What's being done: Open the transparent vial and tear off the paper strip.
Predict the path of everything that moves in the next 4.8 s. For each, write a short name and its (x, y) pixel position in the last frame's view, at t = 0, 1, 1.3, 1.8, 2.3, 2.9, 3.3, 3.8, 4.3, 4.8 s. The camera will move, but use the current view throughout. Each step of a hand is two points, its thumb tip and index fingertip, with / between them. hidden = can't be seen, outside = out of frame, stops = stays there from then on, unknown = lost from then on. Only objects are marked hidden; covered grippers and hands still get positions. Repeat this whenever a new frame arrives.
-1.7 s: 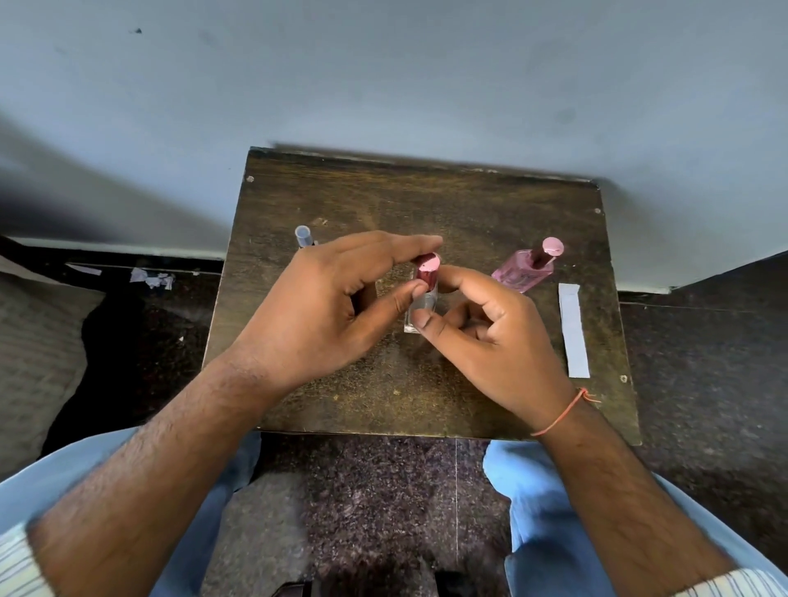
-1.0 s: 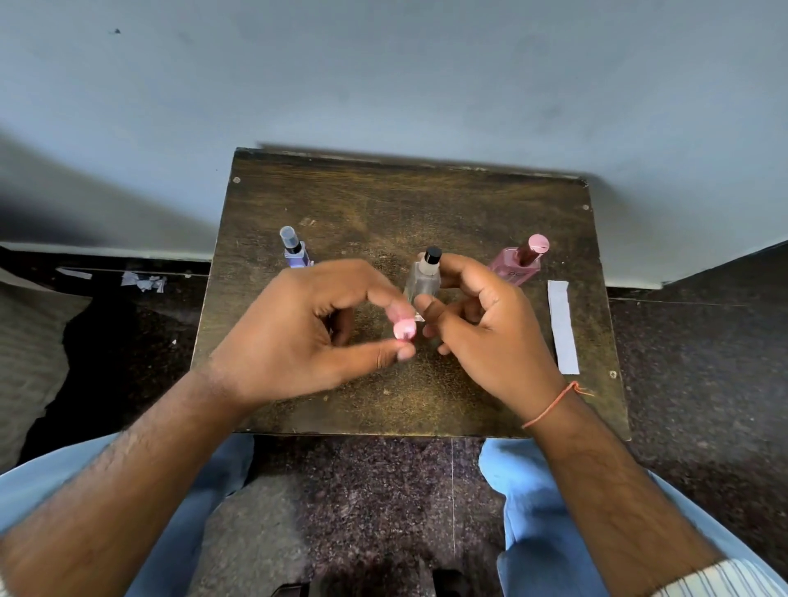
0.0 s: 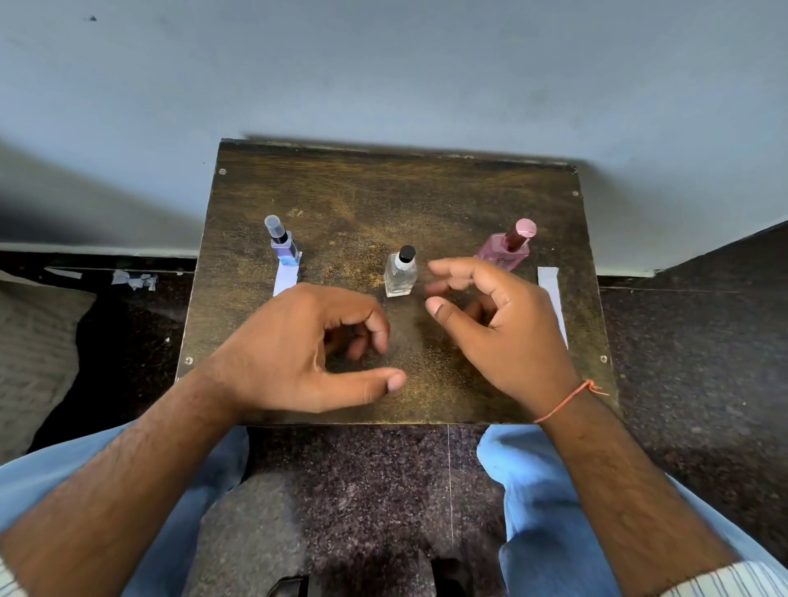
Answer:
stack of white paper strips: (552, 302) (560, 314) (592, 293) (593, 245) (433, 277) (319, 321) (333, 338) (348, 344) (351, 334) (353, 361)
left hand: (397, 379)/(380, 355) (482, 361)/(436, 371) (479, 352)/(435, 366) (458, 305)/(426, 341) (396, 291)/(412, 270) (340, 290)/(350, 284) (340, 304)/(342, 294) (350, 292)/(367, 279) (353, 273)/(366, 271) (345, 264)/(353, 270)
right hand: (433, 302)/(433, 267) (536, 320)/(595, 259) (581, 303)/(601, 278) (600, 275)/(599, 247) (445, 300)/(445, 292) (375, 312)/(358, 317) (353, 312)/(348, 329) (361, 319)/(368, 346) (369, 317)/(368, 337) (374, 341)/(369, 365)

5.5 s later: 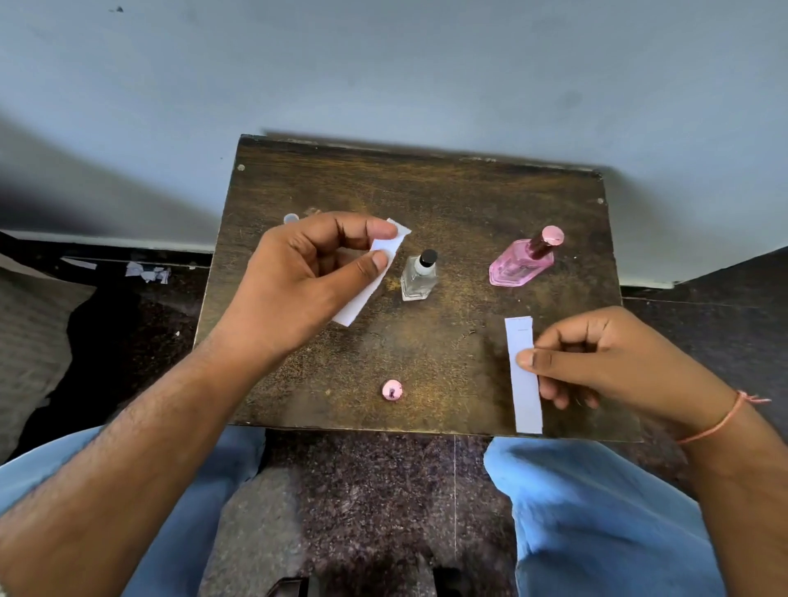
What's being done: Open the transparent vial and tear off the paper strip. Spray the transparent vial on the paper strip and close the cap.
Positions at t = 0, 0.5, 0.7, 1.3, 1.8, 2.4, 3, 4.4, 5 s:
clear glass spray vial: (419, 278) (419, 278) (419, 278) (413, 279) (452, 287) (483, 305) (455, 304) (464, 308) (464, 307)
stack of white paper strips: (523, 374) (554, 358) (548, 344) stops
single white paper strip: (371, 273) (387, 274) (390, 283) (375, 296) (370, 290) (384, 282) (399, 298) stops
left hand: (383, 264)/(392, 235) (400, 276)/(402, 217) (399, 288)/(402, 224) (384, 300)/(387, 230) (381, 291)/(381, 240) (386, 293)/(382, 222) (400, 313)/(396, 223) stops
right hand: (519, 357)/(534, 379) (545, 326)/(582, 319) (517, 315)/(529, 319) (411, 295)/(421, 264) (462, 269)/(418, 277) (497, 233)/(457, 311) (456, 239)/(442, 318) (460, 255)/(461, 326) (460, 253)/(461, 330)

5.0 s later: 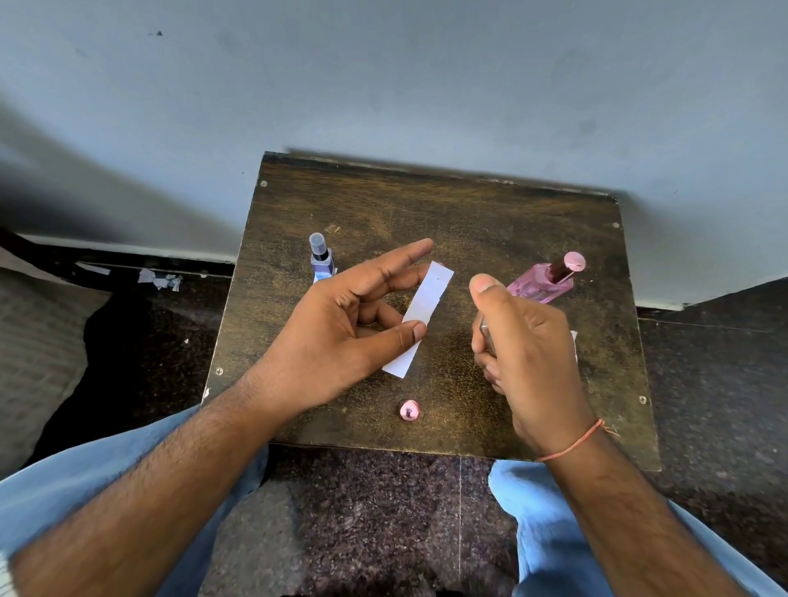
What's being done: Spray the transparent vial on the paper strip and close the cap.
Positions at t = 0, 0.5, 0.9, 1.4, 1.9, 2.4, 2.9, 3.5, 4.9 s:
clear glass spray vial: (485, 330) (490, 329) (489, 326) (498, 315) (478, 313) (461, 309) (456, 301) (469, 315) (477, 332)
pink metallic cap: (410, 410) (410, 410) (410, 410) (410, 410) (410, 410) (410, 410) (410, 410) (410, 410) (443, 279)
single white paper strip: (419, 319) (418, 318) (417, 317) (414, 314) (413, 327) (415, 335) (412, 325) (416, 326) (424, 351)
left hand: (415, 336)/(423, 248) (415, 336)/(423, 247) (416, 333)/(421, 245) (414, 331)/(419, 245) (417, 342)/(429, 262) (403, 350)/(416, 280) (422, 352)/(434, 282) (429, 340)/(436, 285) (443, 294)/(442, 276)
right hand: (484, 277)/(480, 352) (487, 277)/(485, 351) (493, 273)/(484, 347) (442, 306)/(461, 326) (434, 310)/(441, 324) (437, 309)/(471, 341) (430, 298)/(459, 329) (430, 308)/(445, 321) (432, 327)/(450, 335)

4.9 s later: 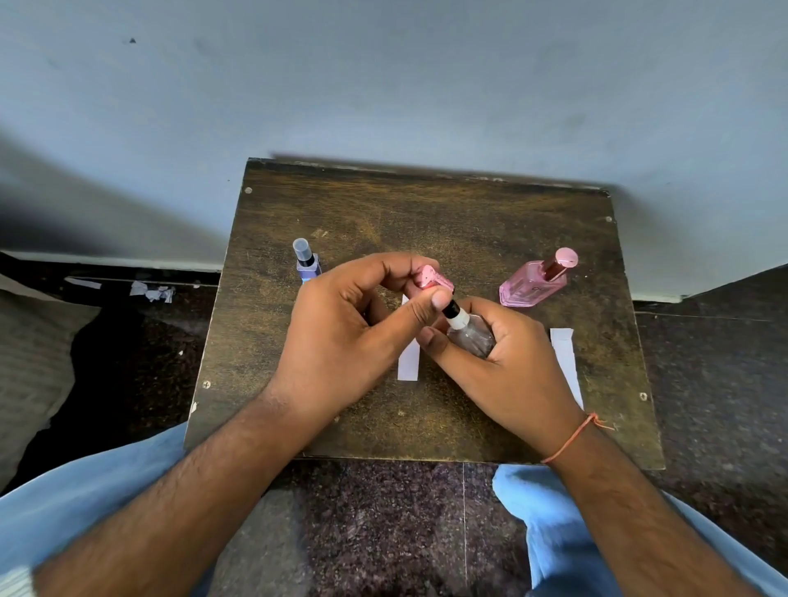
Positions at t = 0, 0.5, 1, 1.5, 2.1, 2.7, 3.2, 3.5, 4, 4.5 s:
clear glass spray vial: (470, 334) (493, 332) (485, 334) (447, 327) (435, 281) (424, 273) (419, 277) stops
pink metallic cap: (432, 281) (469, 296) (466, 302) (427, 297) (436, 249) (437, 248) (429, 256) stops
single white paper strip: (409, 354) (409, 354) (409, 354) (409, 354) (409, 354) (399, 335) (402, 336) (405, 336) (408, 337) (415, 305)
left hand: (433, 297)/(431, 277) (470, 310)/(468, 296) (469, 314)/(474, 296) (436, 325)/(448, 303) (389, 350)/(389, 332) (408, 359)/(413, 308) (409, 360)/(414, 306) (411, 360)/(414, 306) (421, 359)/(423, 328) (459, 356)/(459, 351)
right hand: (424, 331)/(443, 338) (447, 332)/(469, 342) (445, 328)/(443, 313) (437, 339)/(414, 311) (428, 295)/(435, 263) (422, 284)/(434, 251) (419, 291)/(431, 255) (418, 292)/(432, 252) (421, 315)/(445, 253) (469, 333)/(466, 309)

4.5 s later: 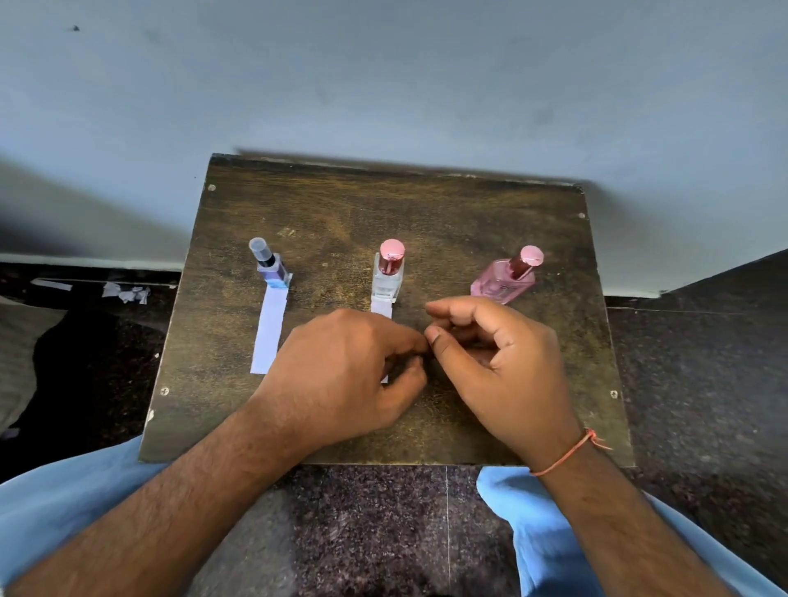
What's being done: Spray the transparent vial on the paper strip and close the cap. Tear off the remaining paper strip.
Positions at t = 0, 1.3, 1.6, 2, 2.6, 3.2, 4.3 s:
stack of white paper strips: hidden (568, 374) (616, 365) (581, 360) (475, 364) (429, 334) (446, 338)
left hand: (424, 358)/(428, 352) (482, 361)/(502, 346) (479, 359)/(497, 346) (496, 363)/(501, 349) (450, 365)/(458, 376) (408, 344)/(417, 358) (426, 359)/(436, 350)
right hand: (438, 333)/(434, 309) (550, 371)/(599, 293) (593, 356)/(619, 357) (584, 352)/(579, 355) (481, 348)/(464, 347) (436, 339)/(428, 339) (455, 339)/(440, 329)

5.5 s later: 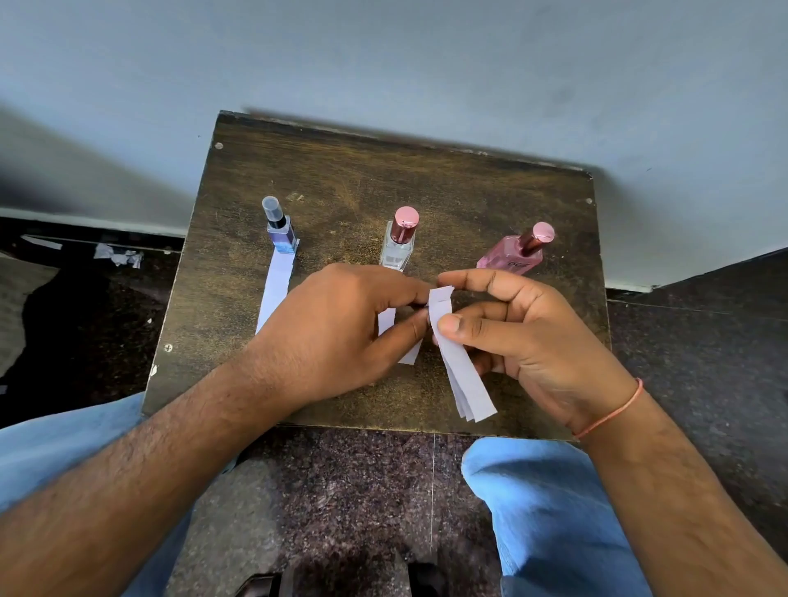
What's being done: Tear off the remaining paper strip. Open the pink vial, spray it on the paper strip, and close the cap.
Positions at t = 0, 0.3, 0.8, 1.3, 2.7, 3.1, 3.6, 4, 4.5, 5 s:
stack of white paper strips: (457, 354) (452, 356) (468, 353) (489, 338) (598, 382) stops
single white paper strip: (411, 351) (411, 350) (411, 350) (416, 342) (472, 348) (460, 345) (456, 283) (475, 286) (468, 334) (456, 337)
pink glass spray vial: (508, 257) (508, 257) (508, 257) (508, 257) (508, 257) (507, 262) (475, 325) (472, 343) (536, 267) (531, 272)
pink metallic cap: (538, 238) (538, 238) (538, 238) (538, 238) (538, 238) (534, 240) (494, 285) (497, 300) (489, 354) (466, 366)
left hand: (432, 313)/(452, 297) (427, 308)/(444, 302) (423, 306)/(446, 304) (421, 302)/(437, 303) (468, 339)/(486, 324) (459, 354)/(475, 340) (475, 298)/(478, 273) (484, 309)/(488, 289) (484, 372)/(491, 347) (454, 381)/(480, 349)
right hand: (450, 326)/(436, 281) (453, 310)/(441, 321) (449, 318)/(438, 320) (456, 304)/(465, 305) (558, 292)/(581, 251) (516, 276)/(525, 240) (483, 335)/(483, 297) (481, 349)/(482, 315) (546, 280)/(555, 250) (544, 283)/(549, 256)

